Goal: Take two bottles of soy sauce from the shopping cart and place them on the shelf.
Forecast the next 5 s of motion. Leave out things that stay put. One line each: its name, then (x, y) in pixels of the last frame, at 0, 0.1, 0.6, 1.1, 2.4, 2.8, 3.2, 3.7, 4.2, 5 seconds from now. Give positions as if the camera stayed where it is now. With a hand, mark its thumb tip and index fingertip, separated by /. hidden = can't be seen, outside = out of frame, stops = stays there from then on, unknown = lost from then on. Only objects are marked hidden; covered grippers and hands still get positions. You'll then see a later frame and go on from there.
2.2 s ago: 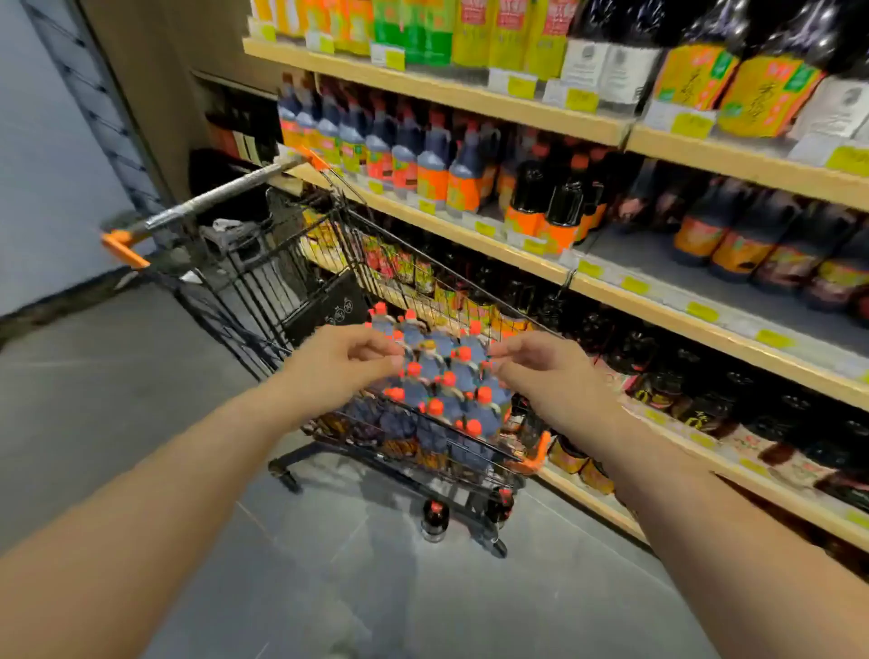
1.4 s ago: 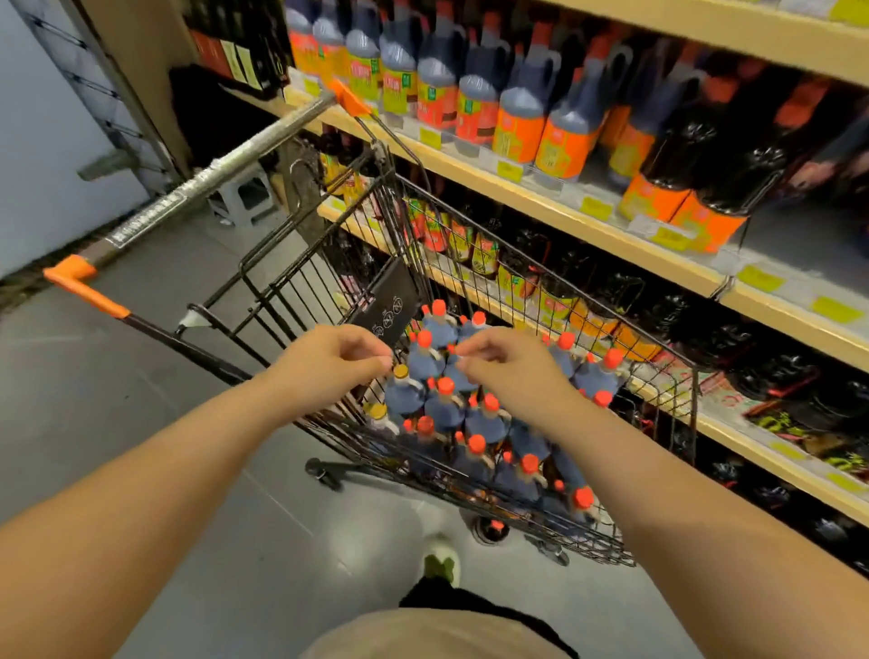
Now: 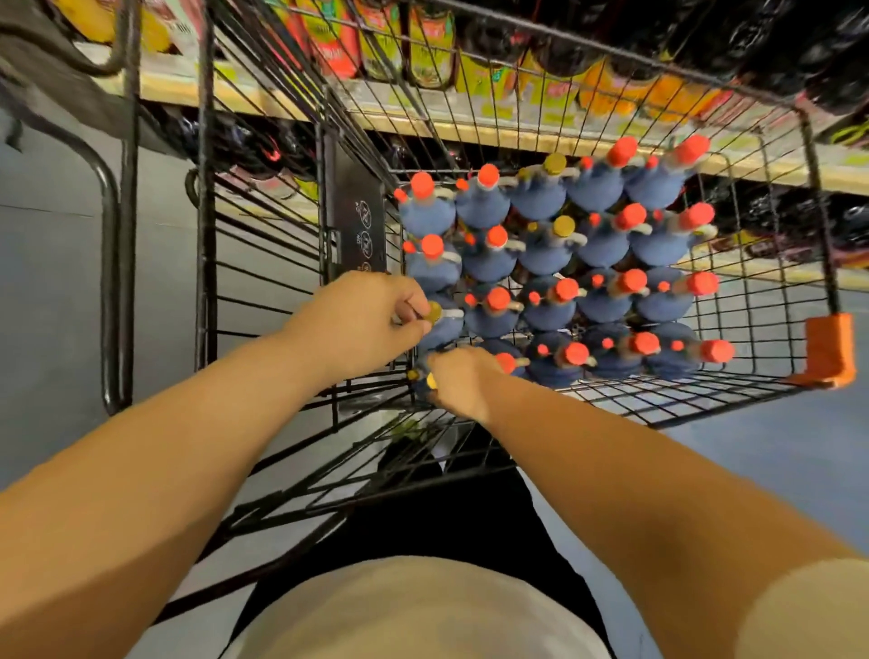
gold-capped soy sauce bottle with yellow label: (426, 380) (428, 380) (464, 363) (531, 323) (556, 327) (555, 323) (546, 324) (600, 318) outside outside
gold-capped soy sauce bottle with yellow label: (441, 322) (441, 322) (441, 322) hidden (439, 317) (438, 319) (442, 312) (477, 295) (762, 336) outside
left hand: (427, 321)/(428, 308) (427, 324)/(430, 311) (426, 389)/(440, 314) (524, 407)/(534, 310) (448, 337)/(427, 308) (444, 334)/(432, 302) (450, 308)/(430, 292) (493, 248)/(483, 217) (815, 270)/(784, 258) outside
right hand: (435, 376)/(437, 367) (435, 376)/(436, 368) (483, 316)/(496, 333) (653, 201)/(646, 246) (561, 291)/(570, 280) (558, 293)/(568, 277) (544, 298)/(561, 281) (599, 295)/(650, 266) outside outside

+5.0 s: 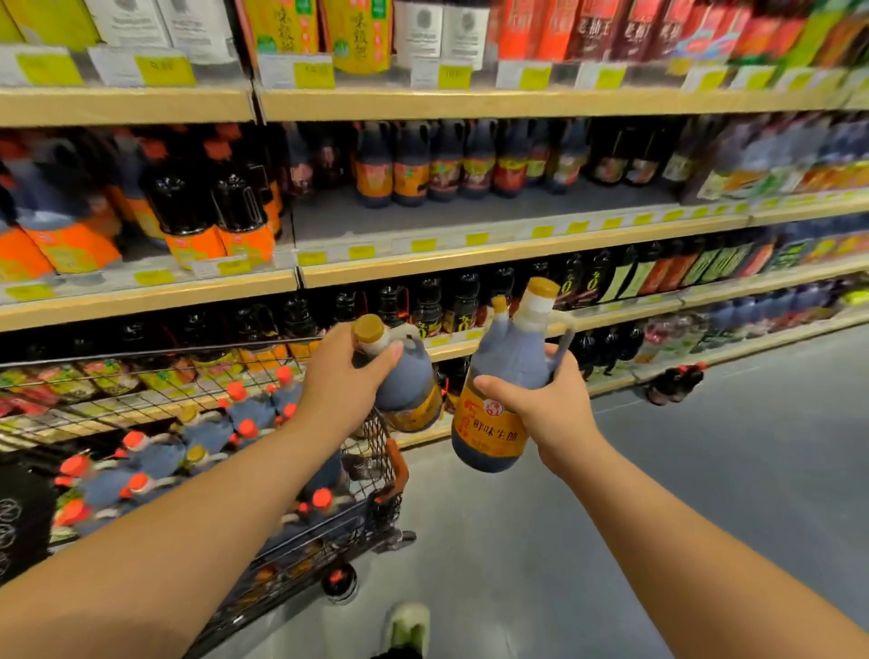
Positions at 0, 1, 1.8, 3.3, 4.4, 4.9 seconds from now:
gold-capped soy sauce bottle with yellow label: (505, 383) (444, 192) (405, 188) (358, 191) (325, 187) (311, 183)
gold-capped soy sauce bottle with yellow label: (401, 378) (389, 196) (365, 194) (309, 200) (292, 202) (292, 201)
left hand: (394, 341)/(384, 332) (387, 202)/(381, 183) (369, 182)/(355, 164) (333, 222)/(283, 196) (318, 235)/(266, 218) (316, 236)/(267, 218)
right hand: (476, 381)/(521, 342) (427, 229)/(446, 186) (387, 210)/(413, 179) (350, 225)/(371, 188) (332, 244)/(338, 212) (310, 249)/(320, 205)

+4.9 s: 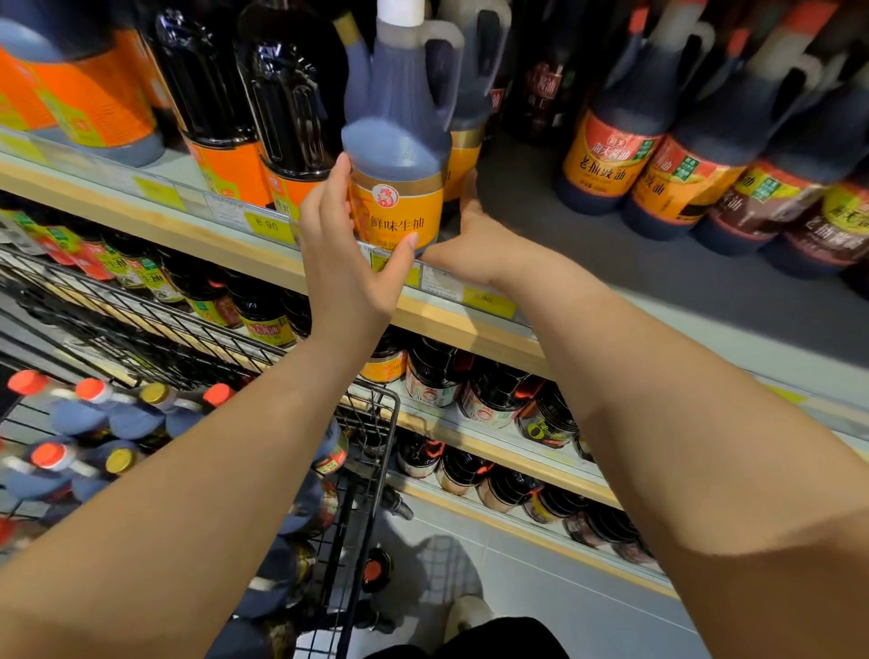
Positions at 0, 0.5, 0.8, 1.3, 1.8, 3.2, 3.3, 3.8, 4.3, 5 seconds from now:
gold-capped soy sauce bottle with yellow label: (464, 122) (463, 94) stops
left hand: (416, 236)/(340, 165) (381, 306)/(354, 245) (295, 447)/(295, 409) outside outside outside outside outside outside outside
right hand: (402, 251)/(474, 171) (419, 309)/(427, 276) (343, 477)/(361, 409) outside outside outside outside outside outside outside

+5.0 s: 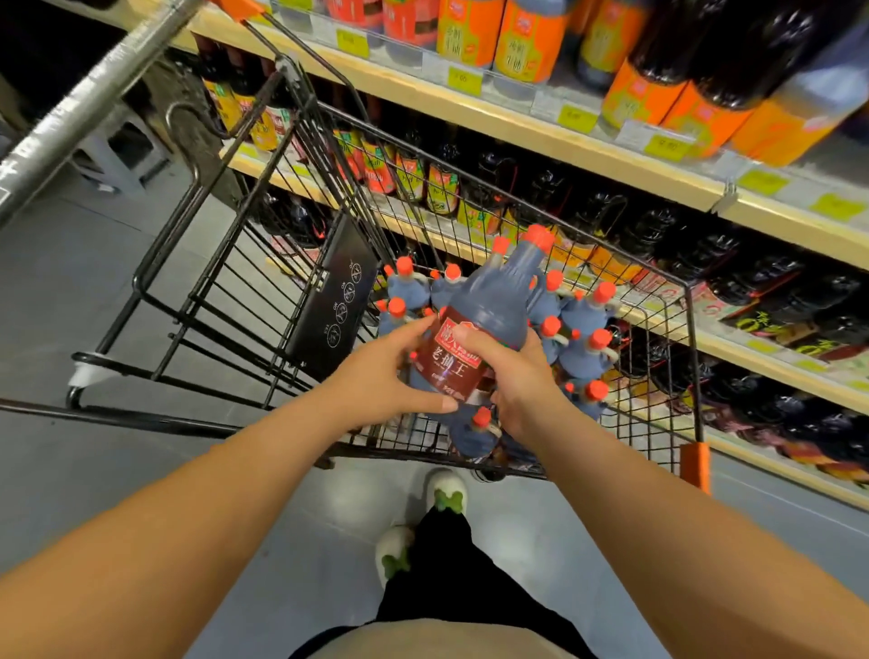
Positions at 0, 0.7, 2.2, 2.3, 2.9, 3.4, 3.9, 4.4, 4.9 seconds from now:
red-capped soy sauce bottle with maroon label: (478, 326) (521, 302) (570, 299) (600, 315) outside outside outside outside outside
red-capped soy sauce bottle with maroon label: hidden (435, 371) (454, 327) (468, 329) (708, 394) outside outside outside outside
left hand: (452, 406)/(443, 317) (446, 379)/(423, 358) (482, 313)/(458, 307) (494, 324)/(479, 307) (726, 400)/(711, 373) outside outside outside outside
right hand: (455, 336)/(467, 311) (505, 314)/(521, 308) (533, 323)/(579, 301) (553, 339)/(599, 312) (825, 480)/outside outside outside outside outside

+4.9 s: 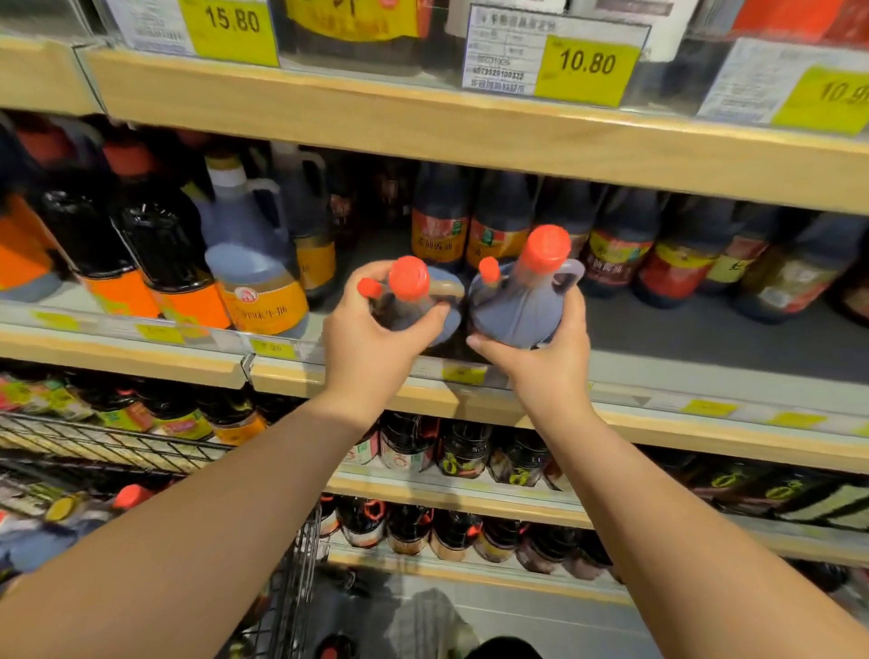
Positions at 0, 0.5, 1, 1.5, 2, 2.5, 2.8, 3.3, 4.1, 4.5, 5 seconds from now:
red-capped soy sauce bottle with maroon label: (520, 296) (522, 285) (516, 285) (428, 264) (403, 258) (382, 254) (372, 254) (351, 236) (351, 236) (351, 236) hidden
red-capped soy sauce bottle with maroon label: (418, 299) (433, 277) (428, 273) (346, 263) (336, 264) (335, 268) (335, 270) (340, 281) stops
left hand: (443, 309)/(409, 273) (461, 260)/(405, 243) (459, 321)/(387, 248) (392, 304)/(303, 266) (377, 320)/(287, 274) (366, 329)/(288, 281) (363, 332)/(290, 284) (341, 340)/(284, 294) (284, 560)/(289, 547) outside outside
right hand: (469, 335)/(533, 277) (473, 324)/(532, 293) (476, 341)/(534, 299) (403, 322)/(457, 284) (396, 306)/(444, 277) (385, 337)/(421, 284) (375, 346)/(390, 299) (378, 339)/(380, 305) (379, 540)/(363, 526) outside outside

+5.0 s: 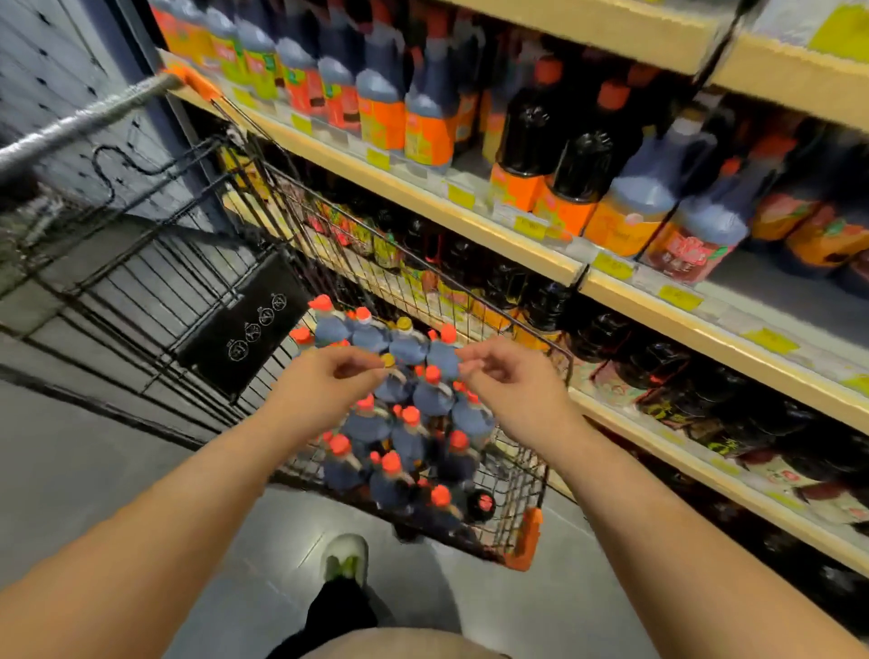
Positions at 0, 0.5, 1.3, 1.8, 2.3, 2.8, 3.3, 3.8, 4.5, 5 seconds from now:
red-capped soy sauce bottle with orange label: (342, 465) (342, 465) (334, 444) (331, 383) (357, 354) (406, 358) (429, 382) (433, 379) (421, 382) (474, 401)
red-capped soy sauce bottle with orange label: (367, 421) (367, 421) (367, 421) (367, 421) (367, 421) (367, 421) (367, 421) (370, 420) (355, 387) (392, 368)
left hand: (384, 372)/(384, 369) (307, 368)/(309, 367) (304, 402)/(305, 402) (306, 443)/(333, 377) (343, 405)/(344, 369) (357, 407)/(371, 370) (358, 434)/(354, 413) (380, 449)/(370, 411) (360, 409)/(352, 373) (408, 386)/(400, 346)
right hand: (465, 363)/(454, 360) (343, 404)/(348, 396) (335, 437)/(342, 435) (347, 353)/(350, 350) (354, 344)/(358, 359) (381, 347)/(417, 348) (404, 380)/(443, 372) (411, 376)/(443, 372) (392, 376)/(434, 373) (442, 404)/(476, 386)

